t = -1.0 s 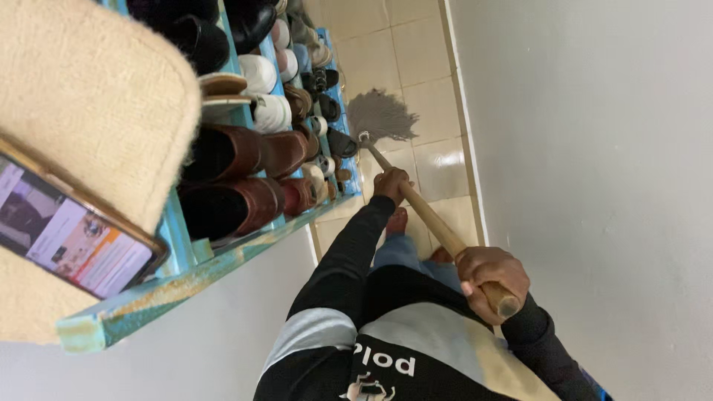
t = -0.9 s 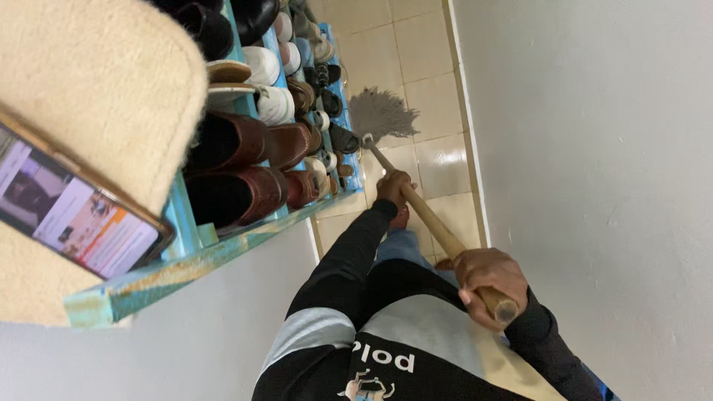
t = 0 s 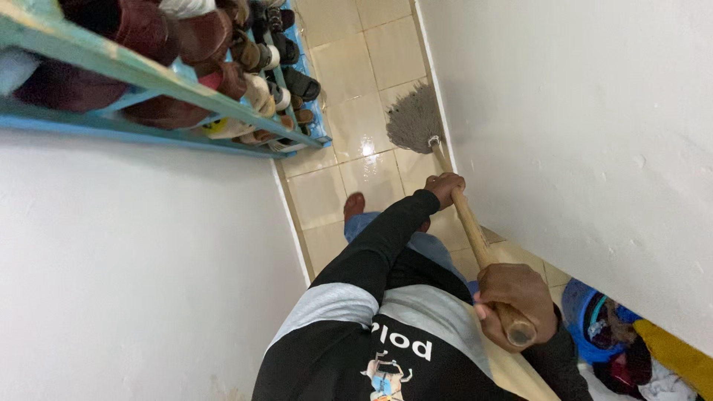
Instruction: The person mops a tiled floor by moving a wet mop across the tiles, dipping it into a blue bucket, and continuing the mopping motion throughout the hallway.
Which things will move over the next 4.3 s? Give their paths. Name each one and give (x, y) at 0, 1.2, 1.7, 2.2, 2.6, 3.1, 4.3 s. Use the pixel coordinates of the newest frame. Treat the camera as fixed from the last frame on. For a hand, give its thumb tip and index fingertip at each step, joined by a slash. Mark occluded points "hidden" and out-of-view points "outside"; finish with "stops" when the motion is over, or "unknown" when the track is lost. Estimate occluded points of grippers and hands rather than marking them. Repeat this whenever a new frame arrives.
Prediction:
gray string mop with wooden handle: (447, 168) (350, 216) (434, 274) (368, 271) (295, 262) (326, 277) (378, 158)
left hand: (464, 199)/(459, 193) (388, 229)/(388, 223) (452, 275)/(455, 274) (398, 259)/(404, 257) (340, 250)/(343, 248) (377, 268)/(377, 262) (418, 177)/(408, 179)
right hand: (476, 304)/(479, 298) (360, 388)/(362, 389) outside outside (348, 387)/(360, 386) outside (396, 234)/(407, 236)

